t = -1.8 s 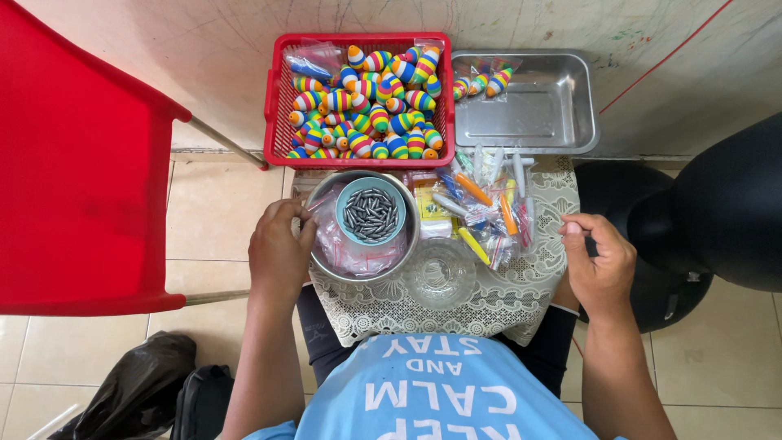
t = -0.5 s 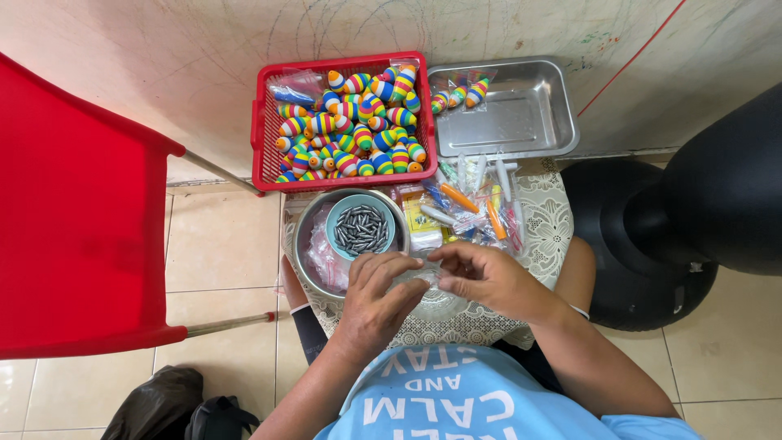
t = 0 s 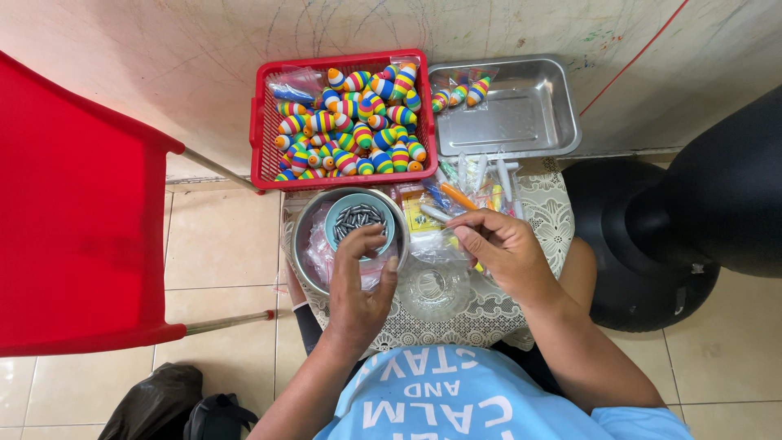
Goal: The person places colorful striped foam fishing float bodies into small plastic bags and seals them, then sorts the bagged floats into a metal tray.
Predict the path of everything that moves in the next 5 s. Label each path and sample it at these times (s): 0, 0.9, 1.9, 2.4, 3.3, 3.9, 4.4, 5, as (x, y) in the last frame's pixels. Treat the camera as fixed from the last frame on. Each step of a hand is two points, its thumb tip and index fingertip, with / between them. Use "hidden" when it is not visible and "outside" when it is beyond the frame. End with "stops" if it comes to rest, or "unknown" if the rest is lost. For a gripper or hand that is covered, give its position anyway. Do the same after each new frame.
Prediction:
small clear zip bag: (437, 242) (437, 241) (437, 241) (450, 247) (487, 253) (491, 254) (468, 252) hidden
rainbow striped foam float: hidden hidden hidden hidden hidden (313, 123) (359, 221) (385, 220)
left hand: (389, 259)/(383, 239) (436, 251)/(428, 254) (407, 244)/(404, 241) (333, 201)/(333, 205) (314, 126)/(319, 113) (317, 138)/(303, 113) (369, 231)/(348, 204) (380, 240)/(363, 216)
right hand: (459, 233)/(449, 229) (463, 231)/(452, 227) (475, 234)/(466, 232) (449, 251)/(450, 238) (497, 255)/(493, 252) (505, 254)/(500, 252) (473, 245)/(472, 241) (453, 258)/(454, 258)

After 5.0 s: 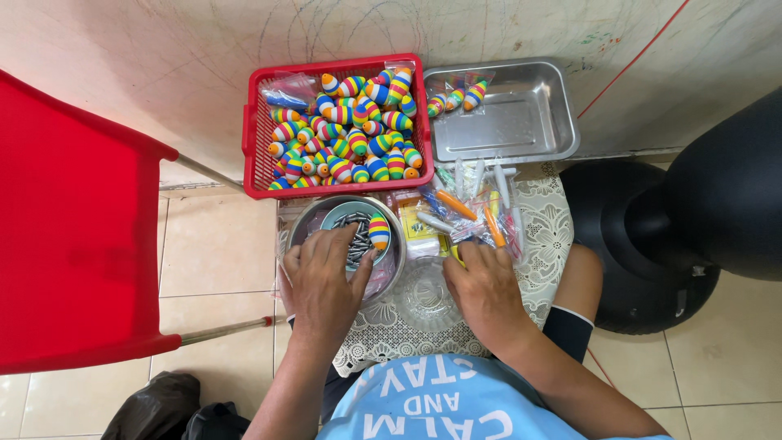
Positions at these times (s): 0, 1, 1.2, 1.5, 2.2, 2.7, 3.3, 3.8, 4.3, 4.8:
small clear zip bag: hidden (427, 263) (427, 262) (424, 265) (441, 274) (429, 260) (435, 255) (428, 261) (427, 262) (422, 267)
left hand: (373, 251)/(356, 227) (409, 263)/(407, 261) (405, 261)/(406, 262) (402, 260)/(408, 266) (450, 290)/(439, 250) (441, 272)/(424, 233) (406, 256)/(407, 253) (394, 249)/(401, 248) (395, 249)/(404, 253) (392, 253)/(402, 256)
right hand: (448, 268)/(450, 268) (456, 253)/(450, 257) (456, 249)/(451, 257) (447, 261)/(449, 268) (431, 305)/(462, 260) (445, 270)/(457, 254) (469, 259)/(462, 257) (465, 268)/(455, 264) (455, 269)/(445, 263) (440, 281)/(435, 276)

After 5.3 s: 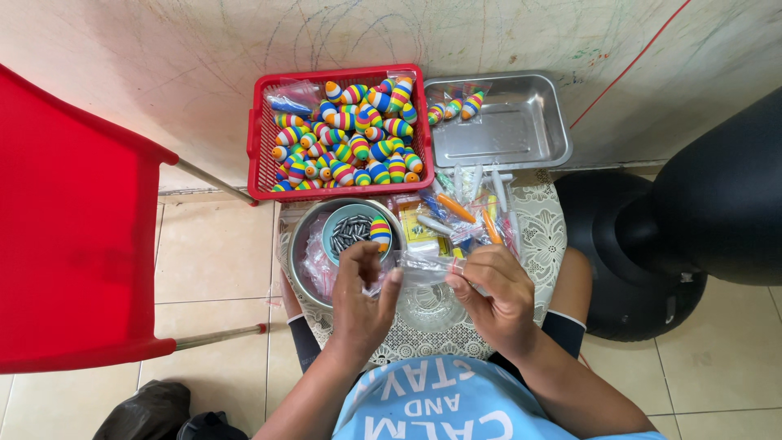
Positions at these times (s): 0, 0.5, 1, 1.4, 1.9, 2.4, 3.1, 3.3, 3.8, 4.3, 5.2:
small clear zip bag: (418, 268) (415, 290) (325, 268) (327, 263) (337, 258) (369, 256) (403, 267) (399, 256) (401, 256) (396, 248) (391, 242)
rainbow striped foam float: (380, 233) (380, 233) (380, 233) (376, 231) (385, 220) (419, 225) (416, 244) (416, 241) (413, 240) (412, 234) (387, 242)
left hand: (395, 268)/(376, 246) (417, 305)/(424, 271) (341, 257)/(317, 236) (350, 257)/(321, 230) (362, 260)/(332, 228) (399, 260)/(364, 214) (427, 260)/(403, 211) (423, 259)/(389, 204) (420, 254)/(411, 216) (419, 250)/(396, 215) (419, 251)/(399, 225)
right hand: (449, 276)/(450, 277) (414, 302)/(417, 296) (380, 284)/(374, 245) (366, 257)/(367, 242) (382, 239)/(356, 200) (424, 241)/(434, 207) (408, 270)/(433, 227) (414, 263)/(436, 225) (413, 259)/(426, 230) (419, 252)/(439, 222) (423, 250)/(423, 247)

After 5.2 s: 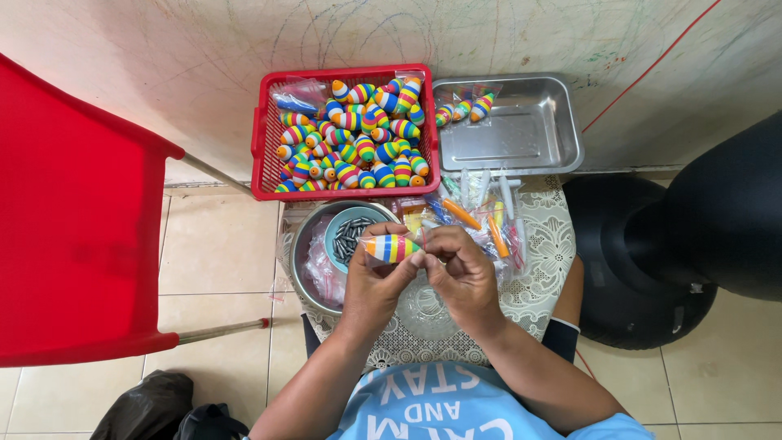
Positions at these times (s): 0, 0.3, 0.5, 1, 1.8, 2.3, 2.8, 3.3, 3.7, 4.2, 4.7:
small clear zip bag: (395, 248) (394, 249) (394, 249) (398, 251) (415, 253) (410, 251) (402, 258) (400, 264) (413, 268) (421, 265) (521, 108)
rainbow striped foam float: (390, 248) (389, 249) (390, 249) (393, 251) (416, 256) (410, 257) (396, 262) (393, 269) (412, 270) (479, 172) (519, 113)
left hand: (422, 258)/(403, 230) (422, 257)/(398, 223) (422, 256)/(400, 224) (429, 265)/(415, 239) (421, 251)/(417, 250) (428, 256)/(425, 249) (425, 261)/(419, 256) (420, 269)/(412, 266) (405, 264)/(398, 265) (423, 271)/(417, 268) (389, 265)/(389, 251)
right hand: (427, 258)/(427, 255) (431, 261)/(429, 259) (436, 259)/(432, 256) (425, 262)/(420, 258) (433, 255)/(433, 251) (430, 255)/(428, 254) (425, 260)/(421, 261) (426, 268)/(422, 275) (436, 270)/(429, 276) (425, 275)/(413, 262) (536, 100)/(522, 102)

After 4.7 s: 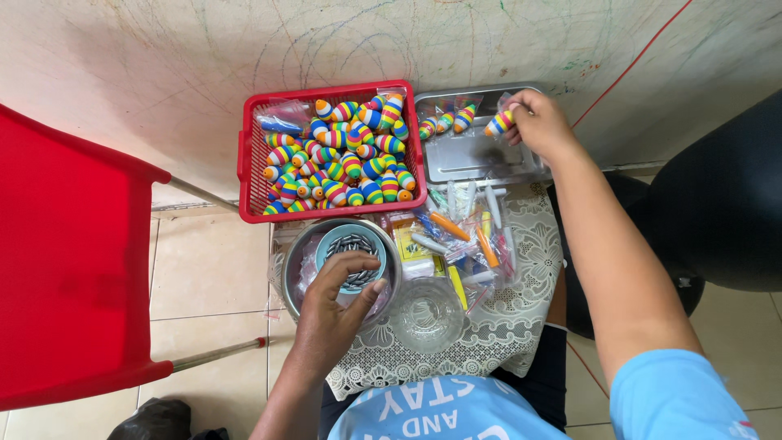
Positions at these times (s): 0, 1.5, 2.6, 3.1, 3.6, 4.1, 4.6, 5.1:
small clear zip bag: (502, 117) (476, 115) stops
rainbow striped foam float: (501, 122) (476, 119) stops
small clear zip bag: hidden hidden hidden (307, 270) (306, 277) (380, 289) (408, 316) (414, 313)
left hand: (380, 281)/(379, 267) (290, 267)/(289, 256) (311, 277)/(306, 275) (305, 275)/(302, 273) (282, 263)/(288, 264) (356, 276)/(355, 274) (389, 296)/(391, 295) (393, 297)/(393, 293)
right hand: (517, 108)/(503, 111) (476, 124)/(468, 100) (444, 316)/(433, 312) (441, 322)/(433, 310) (440, 309)/(422, 301) (399, 299)/(396, 299) (427, 317)/(427, 314) (435, 313)/(438, 299)

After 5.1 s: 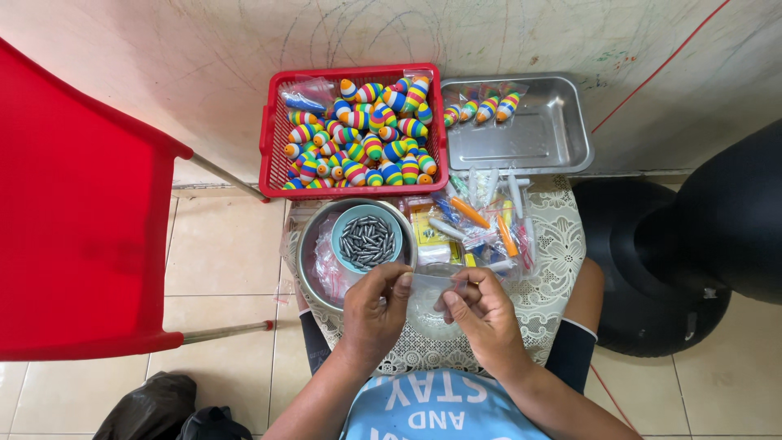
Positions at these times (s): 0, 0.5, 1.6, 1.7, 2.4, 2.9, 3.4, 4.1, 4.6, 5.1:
small clear zip bag: (428, 297) (442, 291) (439, 305) (439, 303) (460, 288) (461, 293) (455, 284) (445, 272) (442, 277) (438, 270)
rainbow striped foam float: (354, 120) (354, 120) (354, 120) (354, 120) (354, 120) (358, 165) (361, 211) (368, 227) stops
left hand: (408, 278)/(407, 274) (424, 280)/(426, 275) (430, 289)/(425, 294) (423, 287)/(420, 293) (315, 146)/(308, 146) (384, 121)/(372, 107) (371, 214)/(359, 193) (428, 260)/(433, 261) (417, 272)/(418, 273) (450, 307)/(420, 231)
right hand: (448, 299)/(452, 285) (444, 303)/(444, 291) (451, 305)/(449, 301) (454, 307)/(451, 308) (487, 293)/(479, 287) (484, 303)/(474, 295) (477, 286)/(476, 271) (465, 268)/(457, 259) (471, 269)/(461, 266) (453, 271)/(472, 287)

